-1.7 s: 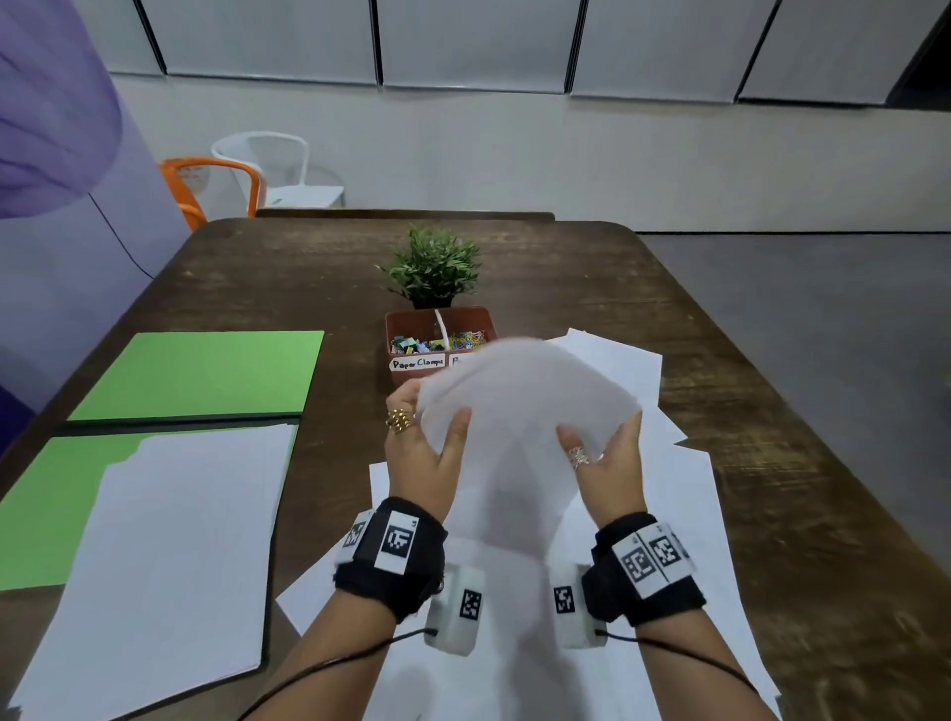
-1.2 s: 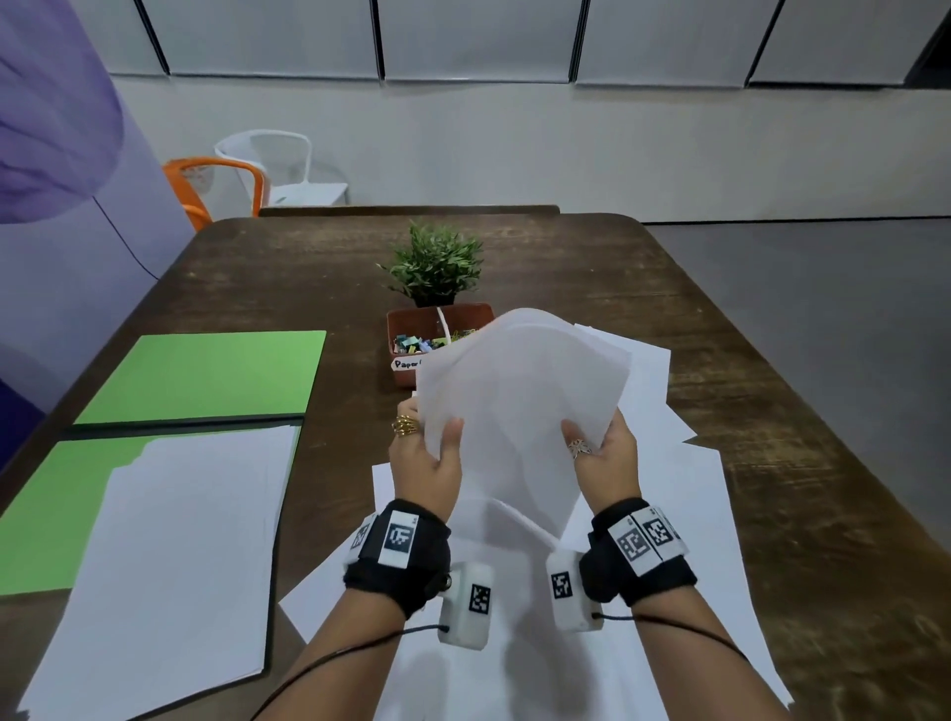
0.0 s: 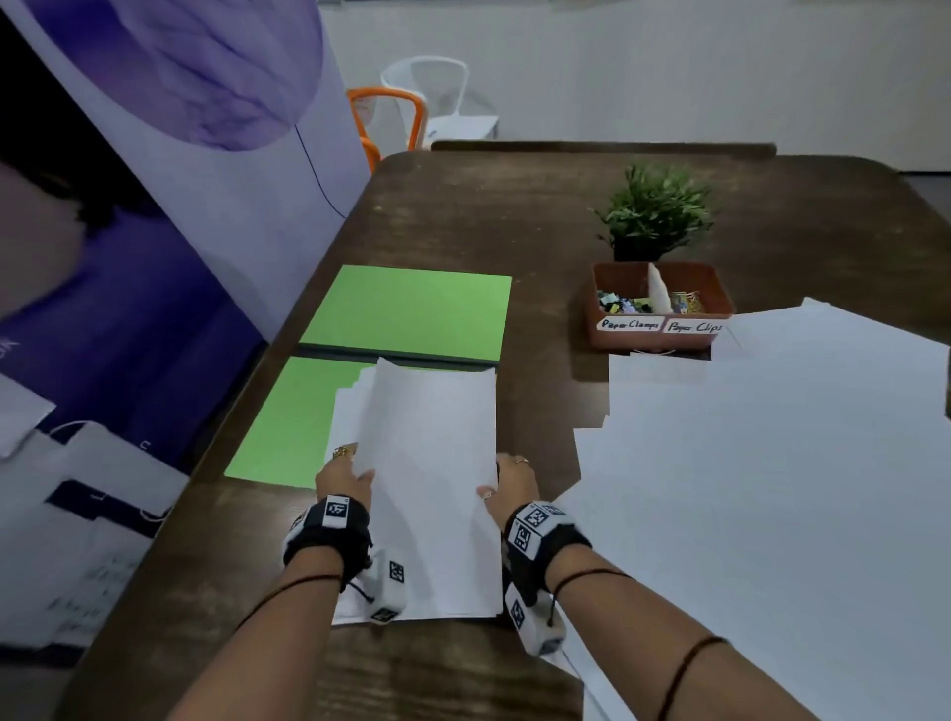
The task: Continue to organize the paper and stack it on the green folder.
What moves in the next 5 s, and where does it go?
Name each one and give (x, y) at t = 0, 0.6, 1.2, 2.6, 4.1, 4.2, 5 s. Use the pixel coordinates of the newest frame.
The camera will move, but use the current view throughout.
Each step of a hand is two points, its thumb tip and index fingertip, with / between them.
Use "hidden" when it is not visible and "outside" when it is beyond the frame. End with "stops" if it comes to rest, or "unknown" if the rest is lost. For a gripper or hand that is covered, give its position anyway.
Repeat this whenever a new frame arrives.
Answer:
thick stack of white paper: hidden (405, 484) (400, 483) (414, 441) outside outside outside
left hand: (367, 475)/(350, 453) (366, 474)/(332, 481) (367, 457)/(338, 482) (381, 435)/(378, 415) (768, 398)/(721, 371) (748, 427)/(708, 391) (760, 374)/(703, 351)
right hand: (485, 483)/(494, 462) (472, 489)/(501, 457) (476, 493)/(496, 465) (473, 429)/(507, 421) (886, 455)/(943, 434) (844, 473)/(877, 431) (887, 422)/(932, 391)

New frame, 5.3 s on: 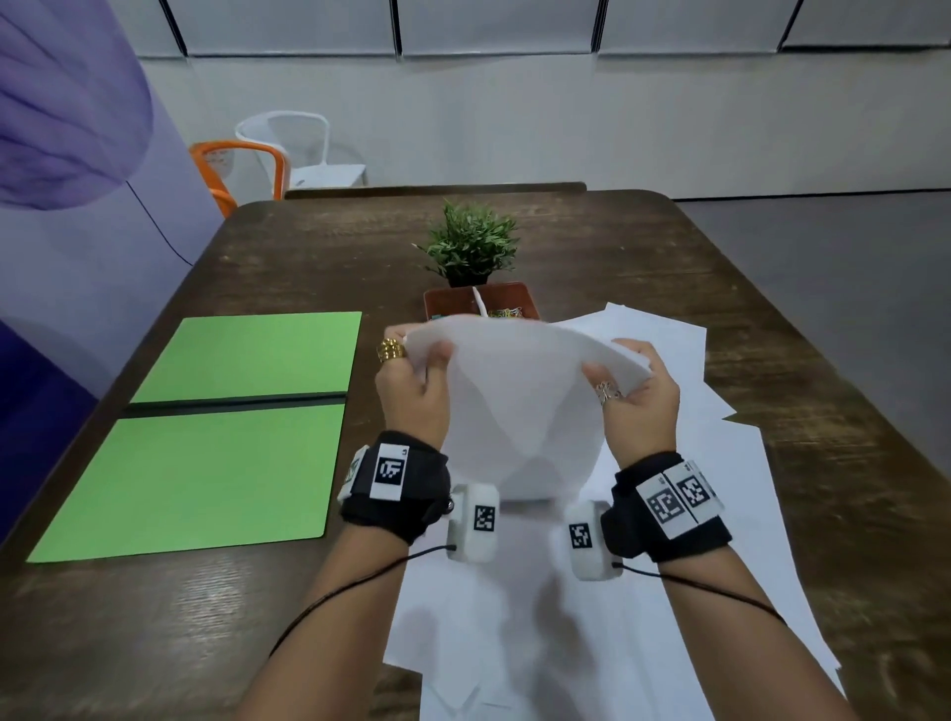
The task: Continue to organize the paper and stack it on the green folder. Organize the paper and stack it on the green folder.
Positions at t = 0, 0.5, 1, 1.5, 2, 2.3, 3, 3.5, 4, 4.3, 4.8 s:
thick stack of white paper: (520, 404) (527, 419) (510, 428) (527, 396) (515, 404) (510, 400) (289, 452) (265, 506) (267, 508) (252, 512) (252, 512)
left hand: (447, 326)/(431, 346) (457, 395)/(430, 383) (406, 400)/(422, 392) (437, 394)/(425, 372) (450, 429)/(421, 411) (442, 447)/(417, 434) (213, 505)/(201, 479) (183, 539)/(178, 513) (196, 518)/(170, 495) (348, 484)/(346, 457) (452, 509)/(410, 493)
right hand: (584, 363)/(606, 352) (563, 400)/(590, 375) (552, 435)/(566, 407) (564, 404)/(579, 392) (549, 450)/(556, 424) (541, 462)/(549, 440) (331, 490)/(362, 452) (297, 529)/(343, 473) (314, 499)/(356, 476) (470, 494)/(493, 466) (534, 558)/(599, 508)

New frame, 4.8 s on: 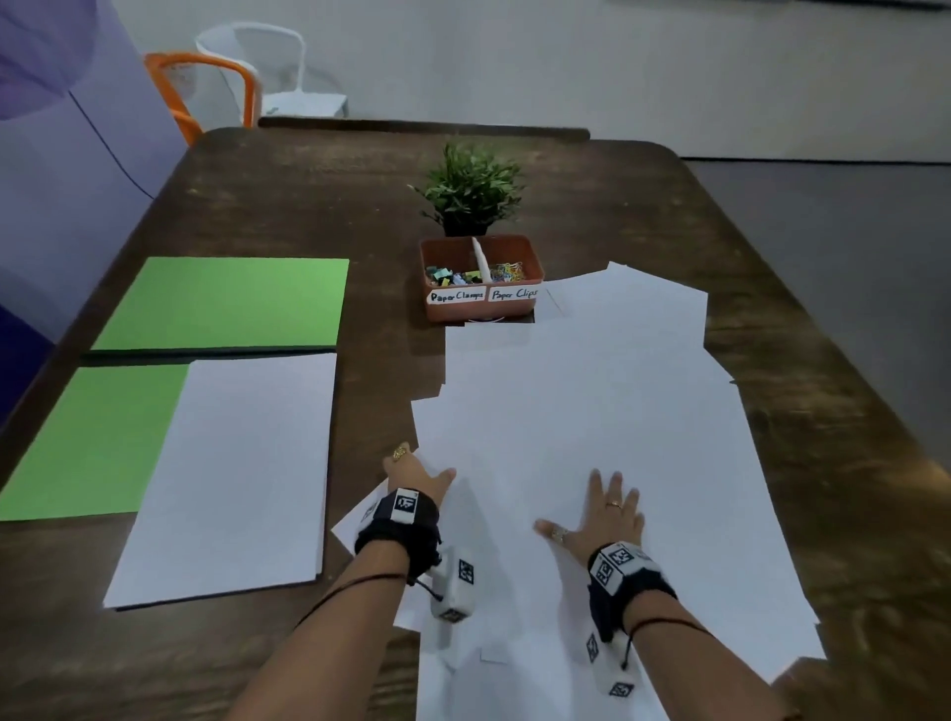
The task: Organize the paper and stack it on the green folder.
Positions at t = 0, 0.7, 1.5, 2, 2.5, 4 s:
sheaf of white paper: hidden hidden (568, 506) (586, 481) (572, 489) (563, 480)
left hand: (451, 470)/(406, 453) (520, 510)/(449, 444) (551, 495)/(483, 423) (593, 486)/(539, 426) (542, 492)/(477, 450) (499, 530)/(522, 467)
right hand: (535, 520)/(599, 472) (592, 517)/(642, 469) (597, 513)/(656, 475) (577, 517)/(627, 468) (640, 481)/(676, 502) (626, 462)/(661, 457)

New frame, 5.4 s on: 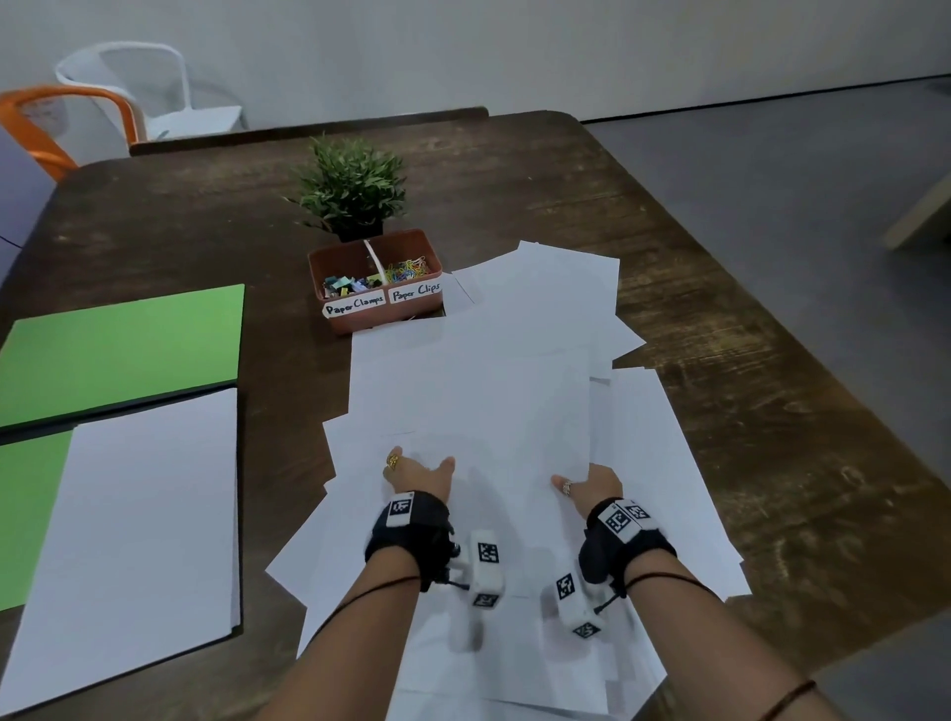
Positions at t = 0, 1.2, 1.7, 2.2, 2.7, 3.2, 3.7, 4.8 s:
sheaf of white paper: (502, 476) (535, 374) (517, 355) (507, 362) (498, 364) (449, 351) (149, 510) hidden
left hand: (449, 458)/(398, 450) (446, 337)/(436, 338) (453, 331)/(411, 293) (428, 337)/(405, 313) (415, 368)/(404, 356) (354, 393)/(343, 371) (31, 559)/(11, 517) (210, 502)/(182, 455)
right hand: (553, 476)/(569, 480) (581, 352)/(606, 357) (560, 344)/(602, 292) (561, 346)/(578, 304) (569, 387)/(565, 341) (529, 411)/(521, 385) (233, 500)/(234, 464) (380, 465)/(388, 437)

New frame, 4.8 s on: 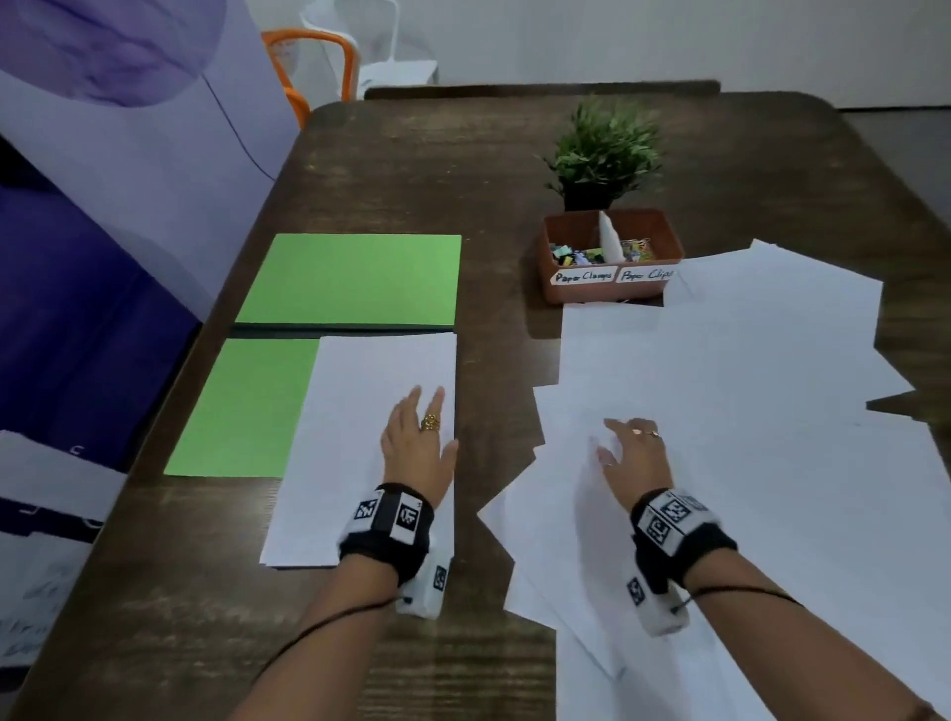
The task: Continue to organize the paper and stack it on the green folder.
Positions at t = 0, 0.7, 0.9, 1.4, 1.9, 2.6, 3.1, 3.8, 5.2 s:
sheaf of white paper: hidden (626, 562) (646, 559) (654, 565) (663, 573) (658, 576) (664, 580) (639, 505) (781, 365)
left hand: (449, 436)/(434, 387) (613, 502)/(554, 435) (625, 529)/(564, 437) (625, 528)/(591, 438) (627, 486)/(592, 466) (614, 516)/(534, 468) (605, 484)/(575, 481) (620, 376)/(596, 372) (717, 319)/(692, 316)
right hand: (604, 446)/(610, 419) (641, 534)/(663, 473) (711, 520)/(765, 482) (686, 564)/(745, 487) (701, 549)/(758, 489) (694, 573)/(747, 497) (695, 574)/(746, 496) (736, 518)/(766, 489) (838, 375)/(880, 322)

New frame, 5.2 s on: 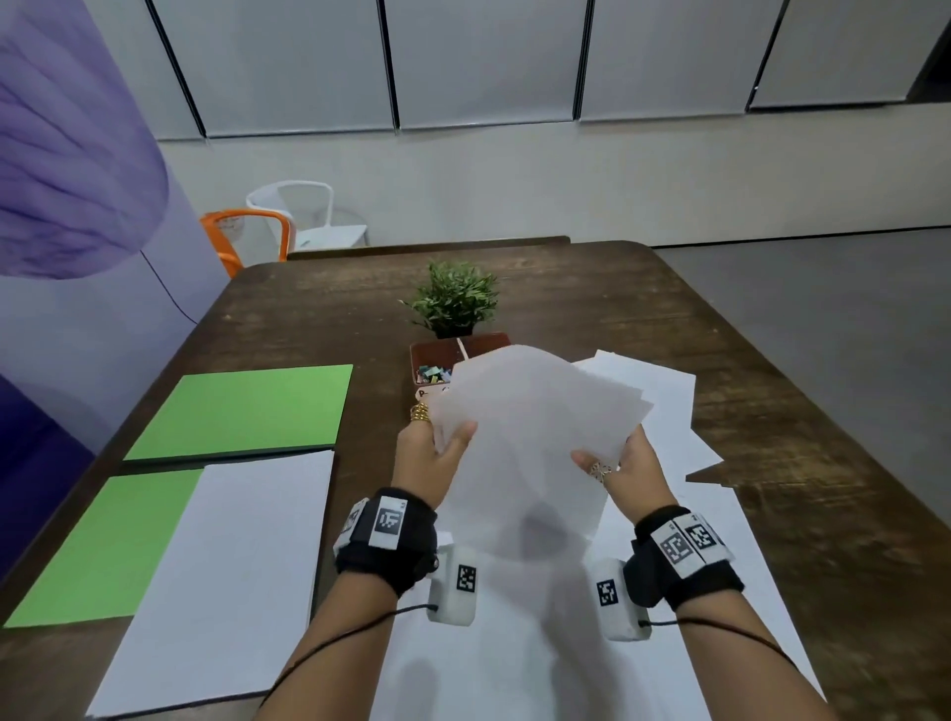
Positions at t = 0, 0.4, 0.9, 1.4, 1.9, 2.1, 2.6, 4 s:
sheaf of white paper: (528, 449) (528, 447) (528, 464) (534, 466) (529, 481) (530, 483) (536, 465) (522, 405)
left hand: (469, 419)/(455, 418) (466, 431)/(444, 406) (469, 426)/(456, 416) (467, 450)/(445, 430) (472, 450)/(436, 432) (421, 391)/(440, 422) (438, 363)/(433, 358) (447, 427)/(433, 412)
right hand: (574, 452)/(596, 410) (580, 448)/(595, 414) (588, 440)/(598, 417) (585, 462)/(611, 422) (584, 466)/(605, 445) (575, 468)/(595, 442) (588, 436)/(596, 426) (564, 412)/(574, 398)

